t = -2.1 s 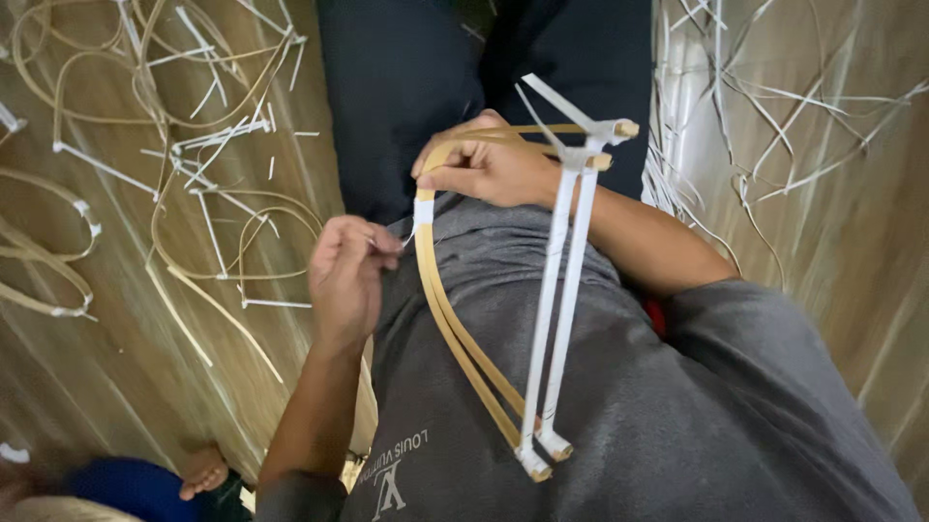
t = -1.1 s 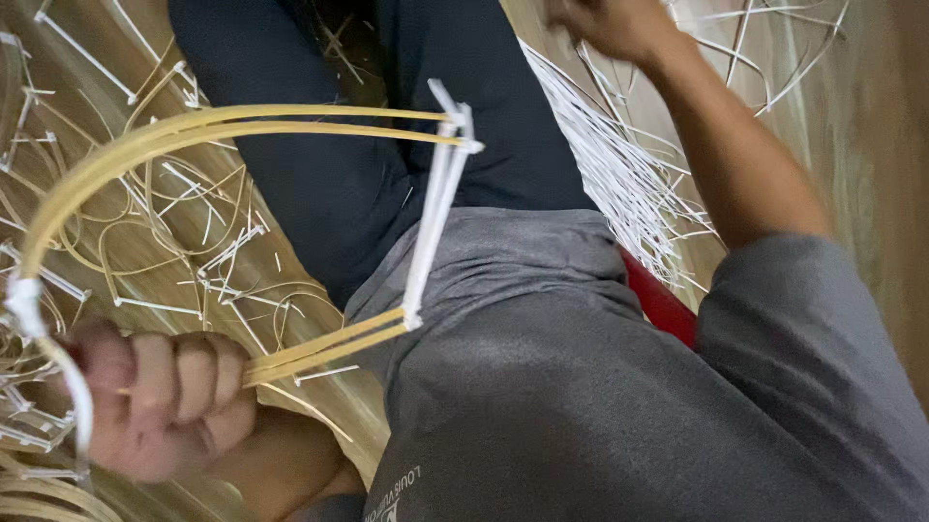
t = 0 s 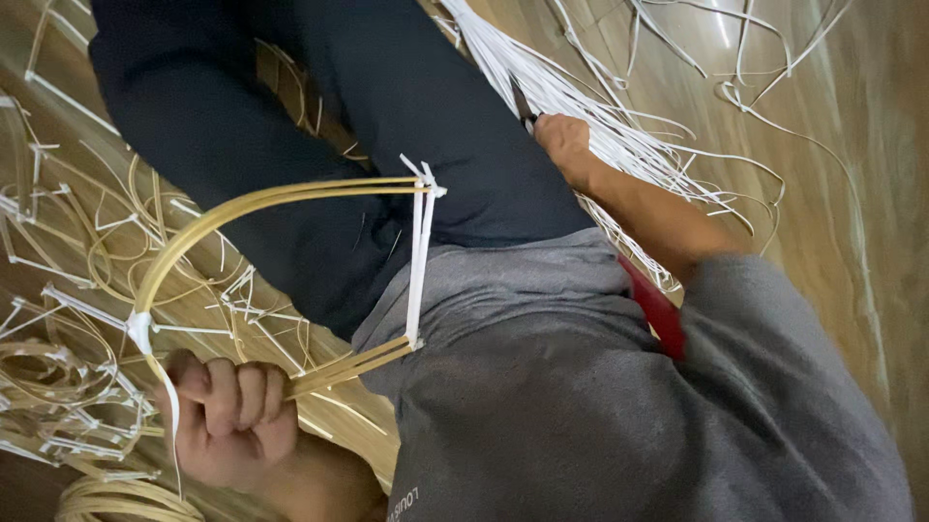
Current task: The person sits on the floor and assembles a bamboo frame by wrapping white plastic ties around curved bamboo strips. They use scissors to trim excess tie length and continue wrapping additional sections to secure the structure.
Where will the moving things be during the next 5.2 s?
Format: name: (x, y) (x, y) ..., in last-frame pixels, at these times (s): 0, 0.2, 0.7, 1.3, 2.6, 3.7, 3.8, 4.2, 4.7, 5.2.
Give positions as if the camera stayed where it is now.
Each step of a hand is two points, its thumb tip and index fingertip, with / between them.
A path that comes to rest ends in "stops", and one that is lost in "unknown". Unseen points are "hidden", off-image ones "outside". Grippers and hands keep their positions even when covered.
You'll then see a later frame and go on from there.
curved bamboo frame with white ties: (167, 261) (68, 288) outside (71, 377) (142, 326) (233, 290) (215, 278) (204, 257) (198, 237) (188, 215)
black-handled scissors: (527, 113) (541, 115) (560, 79) (263, 456) (269, 401) (550, 40) (564, 83) (569, 97) (574, 113) (578, 127)
left hand: (147, 393)/(200, 405) (69, 499)/(123, 472) (112, 450)/(112, 440) (165, 392)/(170, 400) (225, 365)/(219, 374) (219, 398)/(256, 397) (211, 385)/(249, 394) (202, 361)/(236, 376) (203, 334)/(220, 326) (183, 312)/(202, 314)
right hand: (532, 125)/(538, 129) (547, 131)/(558, 130) (549, 119)/(552, 102) (278, 500)/(312, 482) (253, 408)/(301, 424) (533, 65)/(552, 71) (554, 91)/(567, 89) (555, 152)/(566, 146) (576, 43)/(585, 29) outside

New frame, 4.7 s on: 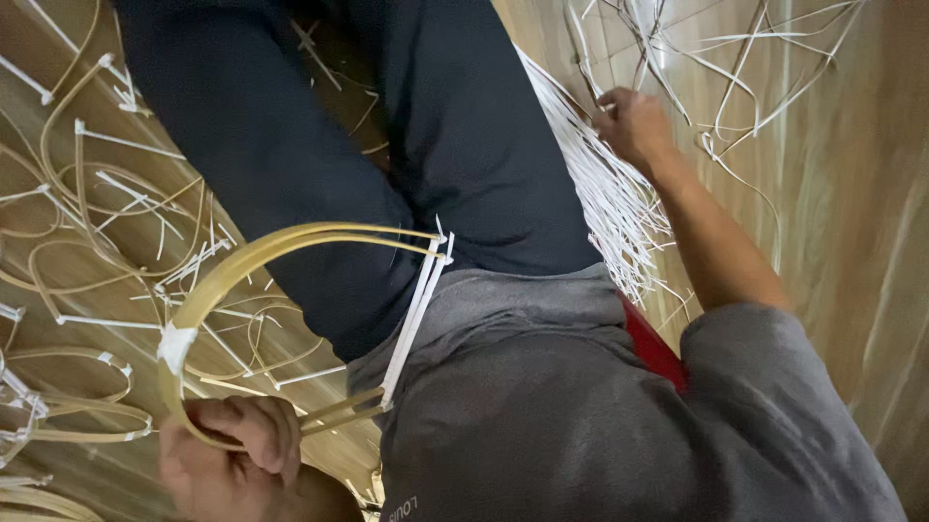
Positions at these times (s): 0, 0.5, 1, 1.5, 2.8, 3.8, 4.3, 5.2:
curved bamboo frame with white ties: (196, 307) (187, 284) (190, 299) (195, 303) (152, 420) (269, 348) (309, 363) (331, 365)
white plastic tie: hidden hidden hidden (748, 71) (264, 401) (327, 455) (346, 446) (341, 444)
left hand: (201, 422)/(228, 417) (181, 403)/(213, 410) (224, 437)/(227, 442) (209, 437)/(232, 438) (235, 503)/(265, 446) (289, 428)/(322, 418) (315, 443)/(331, 419) (321, 439)/(335, 420)
right hand: (586, 110)/(594, 96) (651, 78)/(660, 67) (733, 107)/(735, 101) (711, 87)/(746, 70) outside/(223, 443) (341, 508)/(315, 486) (368, 476)/(381, 451) (367, 469)/(408, 445)

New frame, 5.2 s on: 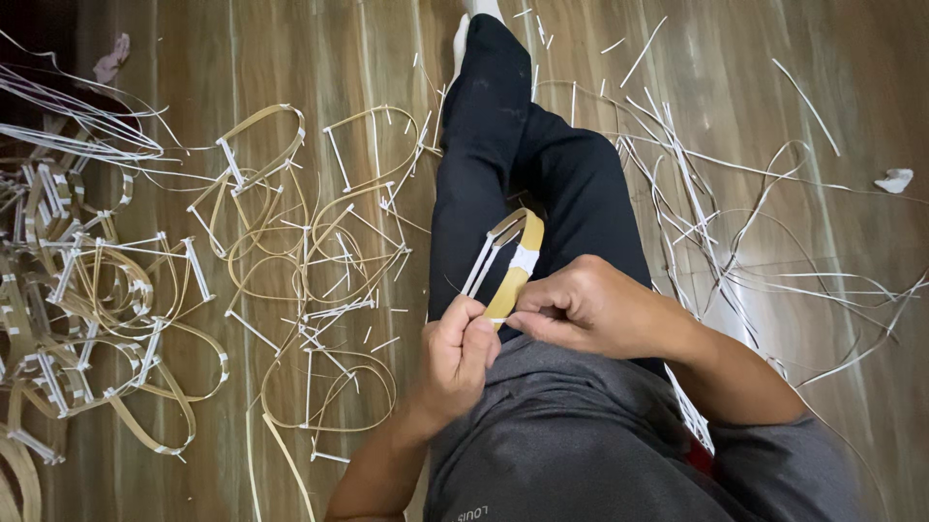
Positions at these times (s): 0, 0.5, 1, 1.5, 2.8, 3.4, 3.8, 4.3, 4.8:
curved bamboo frame with white ties: (518, 268) (520, 265) (492, 278) (513, 301) (532, 286) (585, 307) (573, 313) (499, 254) (555, 245)
white plastic tie: (499, 320) (500, 316) (477, 331) (497, 359) (511, 336) (501, 314) (490, 323) (353, 313) (463, 385)
left hand: (486, 317)/(489, 324) (484, 312)/(492, 326) (459, 331)/(472, 344) (477, 353)/(485, 364) (491, 327)/(499, 356) (509, 342)/(523, 372) (510, 338)/(530, 364) (473, 313)/(488, 317) (502, 282)/(516, 283)
right hand: (518, 326)/(546, 328) (519, 322)/(544, 323) (497, 334)/(515, 335) (520, 364)/(540, 367) (529, 342)/(545, 342) (487, 290)/(483, 291) (468, 308)/(466, 304) (520, 351)/(511, 289) (488, 351)/(463, 337)

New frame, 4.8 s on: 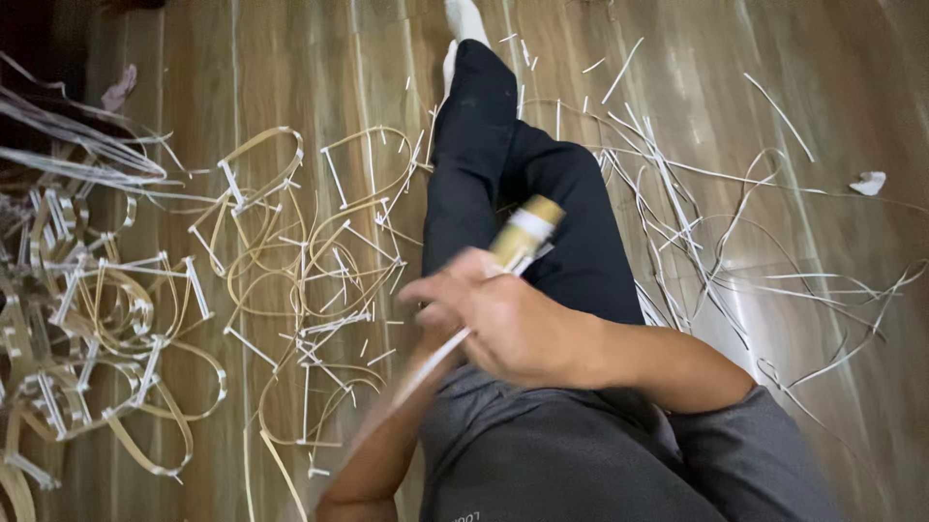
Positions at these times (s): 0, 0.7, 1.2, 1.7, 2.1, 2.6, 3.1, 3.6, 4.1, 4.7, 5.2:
curved bamboo frame with white ties: (525, 232) (420, 208) (457, 230) (325, 195) (466, 227) (532, 286) (465, 234) (462, 221) (445, 216) (436, 212) (458, 228)
white plastic tie: (436, 360) (449, 282) (464, 287) (427, 256) (464, 284) (451, 295) (409, 276) (390, 335) (428, 306) (413, 362) (441, 313)
left hand: (476, 269)/(491, 270) (396, 257)/(406, 272) (421, 279)/(427, 300) (329, 238)/(341, 255) (445, 276)/(446, 294) (457, 326)/(471, 336) (437, 289)/(448, 294) (448, 289)/(443, 289) (417, 267)/(423, 290) (430, 271)/(424, 276) (427, 274)/(433, 298)
right hand: (449, 314)/(426, 303) (494, 314)/(483, 310) (469, 269)/(495, 297) (574, 320)/(556, 294) (466, 300)/(466, 275) (438, 273)/(438, 276) (478, 295)/(474, 263) (459, 313)/(443, 293) (465, 303)/(451, 285) (458, 356)/(435, 340) (484, 318)/(464, 305)

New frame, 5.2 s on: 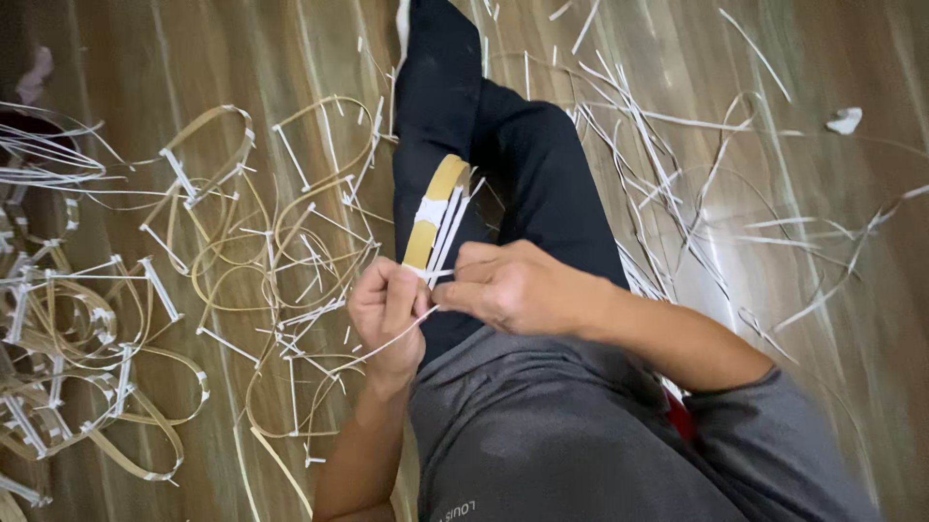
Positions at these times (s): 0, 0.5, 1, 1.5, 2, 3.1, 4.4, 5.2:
curved bamboo frame with white ties: (431, 215) (349, 193) (479, 234) (425, 218) (361, 188) (505, 253) (410, 162) (424, 207)
white plastic tie: (421, 312) (415, 236) (447, 300) (369, 279) (419, 270) (430, 290) (333, 303) (421, 281)
left hand: (402, 268)/(410, 293) (346, 254)/(350, 273) (434, 302)/(442, 314) (406, 287)/(418, 279) (391, 258)/(381, 259) (439, 314)/(450, 325) (419, 275)/(418, 254) (405, 286)/(412, 298)
right hand: (468, 315)/(444, 303) (494, 259)/(493, 221) (433, 250)/(430, 256) (442, 260)/(430, 228) (451, 315)/(430, 296) (414, 271)/(412, 271) (415, 278)/(387, 248) (445, 305)/(441, 293)

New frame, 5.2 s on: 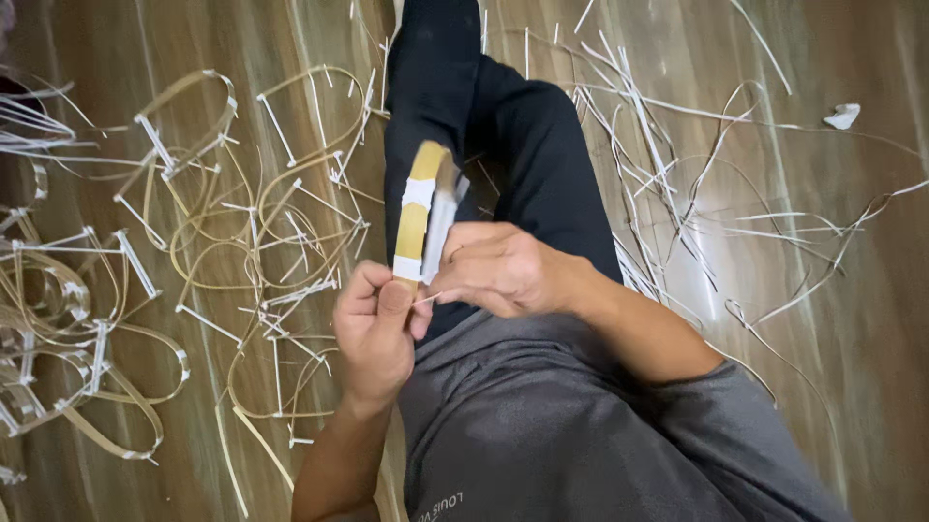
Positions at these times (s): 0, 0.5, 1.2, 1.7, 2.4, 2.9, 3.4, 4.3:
curved bamboo frame with white ties: (418, 200) (403, 198) (401, 312) (435, 299) (416, 301) stops
white plastic tie: (414, 278) (389, 261) (434, 233) (497, 267) (482, 330) (478, 315) (452, 293) (460, 281)
left hand: (397, 283)/(404, 295) (397, 270)/(385, 264) (369, 233)/(388, 223) (448, 247)/(445, 210) (472, 294)/(475, 279) (473, 317)/(469, 304) (444, 305)/(443, 303) (454, 299)/(454, 290)
right hand: (440, 306)/(436, 293) (419, 282)/(413, 274) (465, 216)/(448, 192) (468, 243)/(453, 243) (474, 268)/(452, 252) (471, 272)/(455, 269) stops

